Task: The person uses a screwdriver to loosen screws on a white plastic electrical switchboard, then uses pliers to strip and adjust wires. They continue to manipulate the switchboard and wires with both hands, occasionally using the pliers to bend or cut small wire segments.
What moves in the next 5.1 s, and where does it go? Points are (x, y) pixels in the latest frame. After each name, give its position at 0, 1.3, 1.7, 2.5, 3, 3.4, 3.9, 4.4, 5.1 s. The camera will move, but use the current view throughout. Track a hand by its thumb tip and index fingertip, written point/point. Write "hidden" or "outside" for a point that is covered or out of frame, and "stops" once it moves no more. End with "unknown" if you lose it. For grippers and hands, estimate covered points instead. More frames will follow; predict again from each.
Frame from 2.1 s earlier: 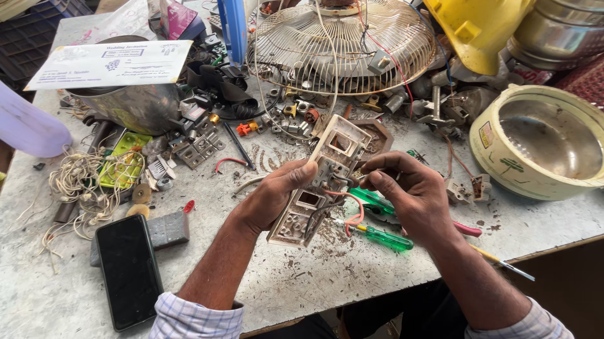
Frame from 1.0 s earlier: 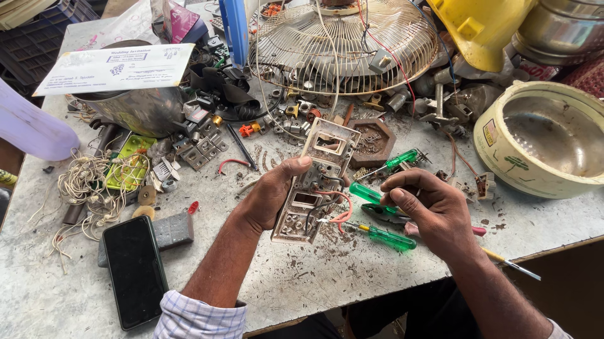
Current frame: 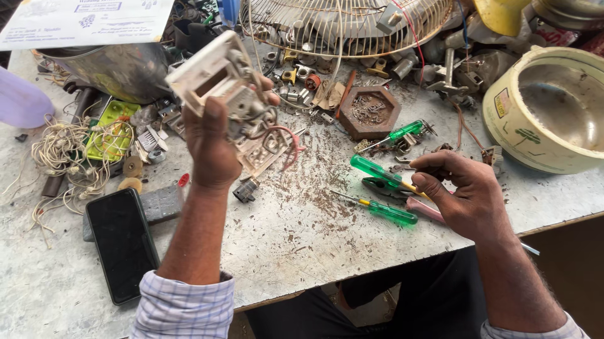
white plastic switchboard with wires: (236, 108) (294, 153) (303, 157) (306, 161) (306, 163) (304, 167) stops
short green screwdriver with yellow collar: (382, 209) (384, 197) (383, 157) (376, 143) (380, 145) (390, 152) (381, 143) (369, 136) (373, 136)
left hand: (216, 104)/(238, 64) (315, 140)/(320, 121) (323, 158)/(327, 125) (329, 163)/(334, 137) (327, 170)/(342, 149) (327, 171)/(333, 148) (339, 173)/(332, 157) (333, 165)/(330, 152) (335, 165)/(329, 152)
right hand: (414, 180)/(415, 165) (374, 209)/(387, 198) (379, 166)/(388, 148) (383, 161)/(374, 141) (384, 161)/(378, 143) (371, 157)/(367, 138) (381, 155)/(379, 156) (373, 151)/(374, 129) (377, 137)/(389, 136)

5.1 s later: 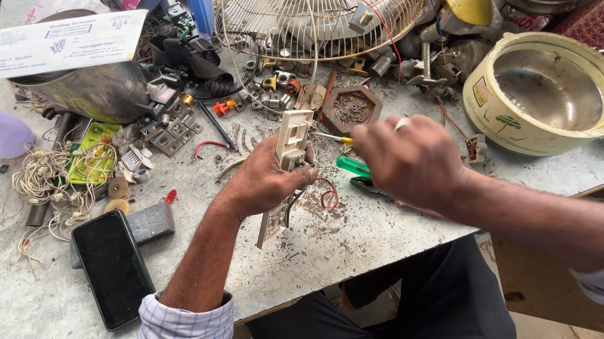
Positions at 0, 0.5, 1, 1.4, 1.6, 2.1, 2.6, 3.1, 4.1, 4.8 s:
white plastic switchboard with wires: (286, 177) (282, 177) (282, 178) (282, 182) (283, 183) (283, 185) (280, 188) (275, 183) (284, 157) (284, 157)
short green screwdriver with yellow collar: (351, 141) (344, 139) (355, 141) (353, 146) (361, 146) (361, 147) (361, 156) (380, 147) (371, 177) (346, 196)
left hand: (318, 173)/(311, 160) (312, 172)/(308, 160) (311, 173)/(308, 162) (308, 178)/(304, 159) (305, 179)/(304, 159) (302, 181)/(305, 160) (297, 183)/(310, 158) (289, 180)/(300, 148) (296, 147)/(303, 142) (291, 135)/(305, 143)
right hand: (356, 141)/(368, 139) (355, 147)/(349, 137) (359, 143)/(355, 142) (362, 154)/(358, 143) (363, 157)/(370, 145) (358, 150)/(358, 146) (354, 165)/(363, 154) (376, 157)/(377, 142) (370, 190)/(367, 171) (336, 205)/(341, 190)

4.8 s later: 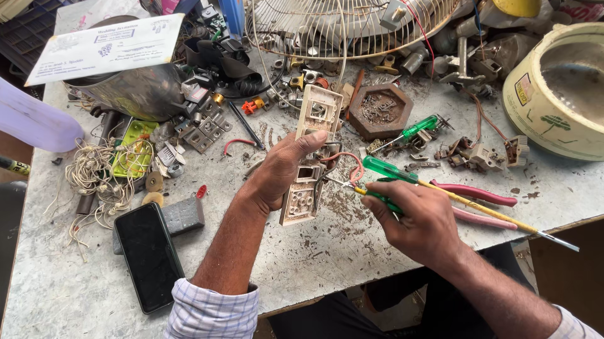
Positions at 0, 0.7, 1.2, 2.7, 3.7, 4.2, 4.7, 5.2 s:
white plastic switchboard with wires: (311, 155) (321, 151) (326, 145) (308, 152) (301, 152) stops
short green screwdriver with yellow collar: (373, 196) (375, 190) (371, 187) (367, 171) (360, 165) (361, 166) (359, 166) (379, 168)
left hand: (318, 134)/(332, 141) (328, 140)/(343, 123) (339, 152)/(352, 126) (317, 130)/(330, 121) (304, 125)/(318, 120) stops
right hand: (362, 205)/(367, 190) (372, 188)/(364, 186) (371, 183)/(367, 188) (363, 180)/(366, 174) (359, 179)/(368, 150) (359, 183)/(370, 155) (357, 176)/(365, 162) (383, 177)/(388, 161)

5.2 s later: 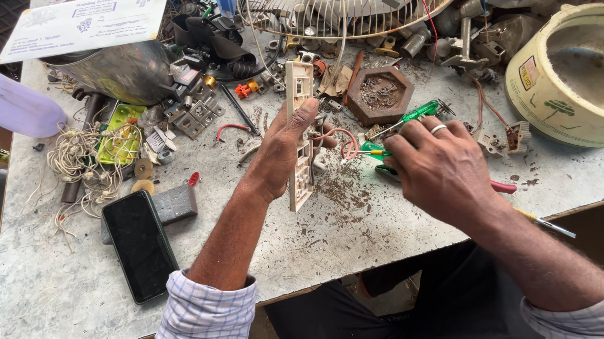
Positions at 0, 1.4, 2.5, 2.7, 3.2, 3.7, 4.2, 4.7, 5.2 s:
white plastic switchboard with wires: (301, 137) (279, 172) (278, 182) (266, 180) (254, 179) (251, 180) (252, 179) (256, 177) (247, 182)
short green screwdriver with yellow collar: (380, 153) (396, 212) stops
long green screwdriver with yellow shaft: (444, 179) (444, 179) (444, 179) (444, 179) (444, 179) (444, 179) (404, 168) (432, 172) (432, 172)
pliers with pink handles: (434, 182) (434, 182) (434, 182) (434, 182) (434, 182) (434, 182) (408, 184) (394, 187) (394, 187)
small white plastic piece: hidden (364, 141) (361, 142) (360, 148) (359, 162) stops
small grey switch part: hidden hidden (314, 165) (308, 166) (305, 169) (304, 164) stops
left hand: (308, 102)/(318, 103) (274, 129)/(283, 106) (316, 165)/(311, 153) (301, 177)/(305, 162) (297, 176)/(302, 157) (299, 176)/(303, 155) (298, 176)/(302, 158) (299, 177)/(304, 157) (301, 170)/(303, 156)
right hand: (386, 162)/(390, 145) (402, 163)/(407, 140) (367, 156)/(364, 135) (360, 153)/(357, 137) (380, 134)/(367, 129) (395, 148)/(374, 143) (424, 195)/(399, 161) (415, 163)/(394, 153) (386, 160)/(377, 150)

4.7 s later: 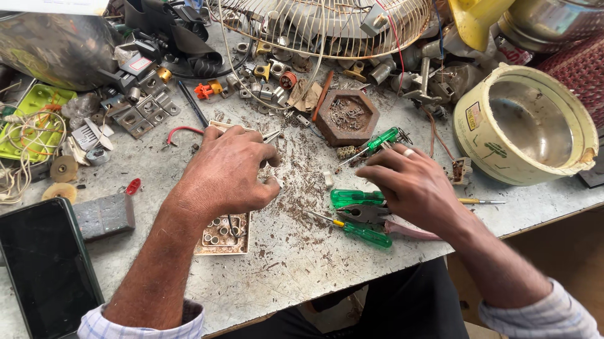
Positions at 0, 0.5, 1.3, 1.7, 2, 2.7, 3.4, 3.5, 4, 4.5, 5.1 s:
small grey switch part: (270, 175) (269, 173) (278, 179) (283, 175) (289, 179) (298, 178) (304, 182) (305, 181) (306, 178) (289, 162) hidden
left hand: (265, 191)/(270, 169) (268, 184)/(269, 169) (270, 185)/(276, 180) (280, 175)/(287, 165) (277, 176)/(284, 169) (296, 188)/(297, 174) (297, 189)/(300, 175) (297, 187)/(302, 176) (297, 184)/(300, 173) (290, 171)/(285, 162) (307, 154)/(284, 152)
right hand: (378, 184)/(360, 173) (353, 179)/(346, 169) (319, 199)/(309, 189) (314, 183)/(308, 169) (301, 181)/(295, 164) (310, 182)/(308, 171) (315, 188)/(310, 177) (318, 185)/(309, 175) (320, 183)/(314, 172) (321, 189)/(314, 180) (350, 153)/(340, 141)

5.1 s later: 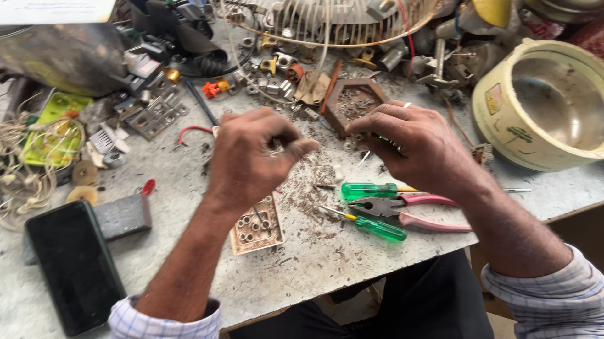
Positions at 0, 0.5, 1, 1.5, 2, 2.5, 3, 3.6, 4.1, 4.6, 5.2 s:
small green tester screwdriver: (366, 155) (366, 155) (366, 155) (366, 155) (366, 155) (366, 155) (392, 118) (392, 122) hidden hidden (389, 133)
small brass terminal block: (353, 143) (353, 143) (353, 143) (353, 143) (353, 143) (353, 143) (353, 143) (353, 143) (367, 151) (368, 154) (365, 112)
small white plastic piece: (338, 173) (338, 173) (331, 167) (391, 100) hidden hidden hidden hidden hidden hidden hidden
left hand: (319, 148)/(296, 146) (302, 139)/(281, 141) (296, 140)/(277, 140) (294, 140)/(276, 141) (296, 146)/(277, 146) (287, 139)/(266, 139) (286, 137)/(265, 138) (287, 137)/(266, 137) (288, 141)/(264, 140) (288, 138)/(266, 136) (278, 156)/(281, 141)
right hand: (364, 146)/(354, 133) (394, 132)/(377, 132) (344, 181)/(330, 165) (399, 122)/(397, 107) (447, 114)/(432, 110) (450, 126)/(441, 112) (404, 141)/(394, 133) (393, 153)/(388, 138) (386, 148)/(374, 138) (376, 160)/(372, 147) (375, 117)/(372, 102)

